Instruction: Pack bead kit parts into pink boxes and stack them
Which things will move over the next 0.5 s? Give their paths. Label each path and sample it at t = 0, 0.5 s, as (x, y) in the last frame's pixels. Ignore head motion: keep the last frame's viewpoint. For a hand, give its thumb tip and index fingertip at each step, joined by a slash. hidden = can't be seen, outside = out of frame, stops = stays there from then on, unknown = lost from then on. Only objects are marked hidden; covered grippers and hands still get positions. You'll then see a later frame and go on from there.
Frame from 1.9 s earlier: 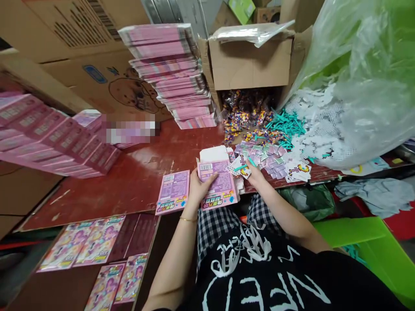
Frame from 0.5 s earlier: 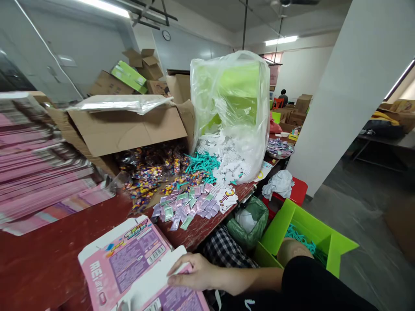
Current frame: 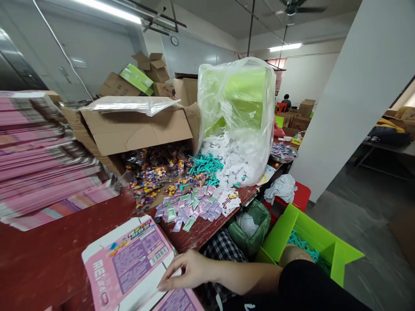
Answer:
pink bead kit box: (170, 298) outside
right hand: (160, 302)/(161, 285) (176, 284)/(175, 281)

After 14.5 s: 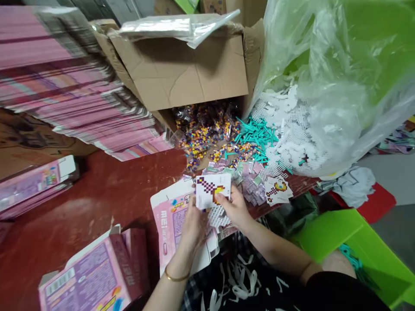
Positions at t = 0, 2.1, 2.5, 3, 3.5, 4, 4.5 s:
pink bead kit box: (88, 278) (99, 289) outside outside outside outside outside
pattern card with kit parts: (213, 191) (179, 204) (178, 219) (192, 272) (198, 267) hidden hidden
teal plastic tool: hidden (178, 194) (174, 215) (197, 284) (212, 263) (197, 263) hidden
left hand: (206, 197)/(206, 188) (113, 283)/(96, 276) outside/(163, 297) outside/(197, 287) (203, 310)/(199, 289) (204, 304)/(201, 287) outside/(197, 286)
right hand: (214, 195)/(217, 186) (173, 205)/(177, 188) (168, 225)/(178, 200) (199, 272)/(191, 257) (190, 249)/(206, 237) (195, 277)/(205, 263) (204, 269)/(212, 268)

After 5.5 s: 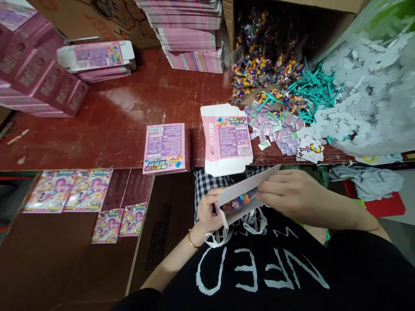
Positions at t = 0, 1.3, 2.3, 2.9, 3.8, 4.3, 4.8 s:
pink bead kit box: (243, 197) (240, 200) (156, 141) stops
pink bead kit box: (227, 138) (227, 138) (219, 131) (242, 182) (239, 163) (248, 169) (240, 149)
left hand: (237, 206)/(219, 198) (234, 179)/(225, 173) (226, 155)/(208, 134) (235, 159)/(227, 162) (215, 143)/(208, 147) (246, 181)/(237, 160) (240, 147)/(223, 129)
right hand: (261, 195)/(258, 206) (251, 180)/(245, 171) (222, 120)/(231, 122) (255, 156)/(254, 161) (260, 181)/(259, 153) (263, 132)/(257, 136) (256, 105)/(250, 107)

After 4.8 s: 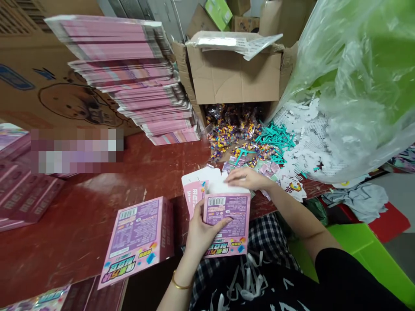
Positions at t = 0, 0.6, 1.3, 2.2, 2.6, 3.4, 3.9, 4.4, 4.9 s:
pink bead kit box: (226, 220) (210, 213) (208, 199) stops
clear bag of colorful beads: hidden (219, 151) (225, 198) (219, 214) (214, 217) (206, 215) (212, 208) (221, 208) (259, 224)
white plastic pegboard: hidden hidden hidden hidden hidden hidden (309, 156) (307, 161) (257, 231)
left hand: (226, 217)/(207, 201) (210, 208)/(191, 195) (227, 198)/(225, 194) (216, 209)/(218, 209) (222, 220)/(218, 210) (208, 216)/(207, 206) (218, 211)/(213, 204) (225, 209)/(220, 201) (259, 232)/(258, 217)
right hand: (233, 173)/(228, 173) (226, 155)/(227, 153) (243, 204)/(239, 193) unknown

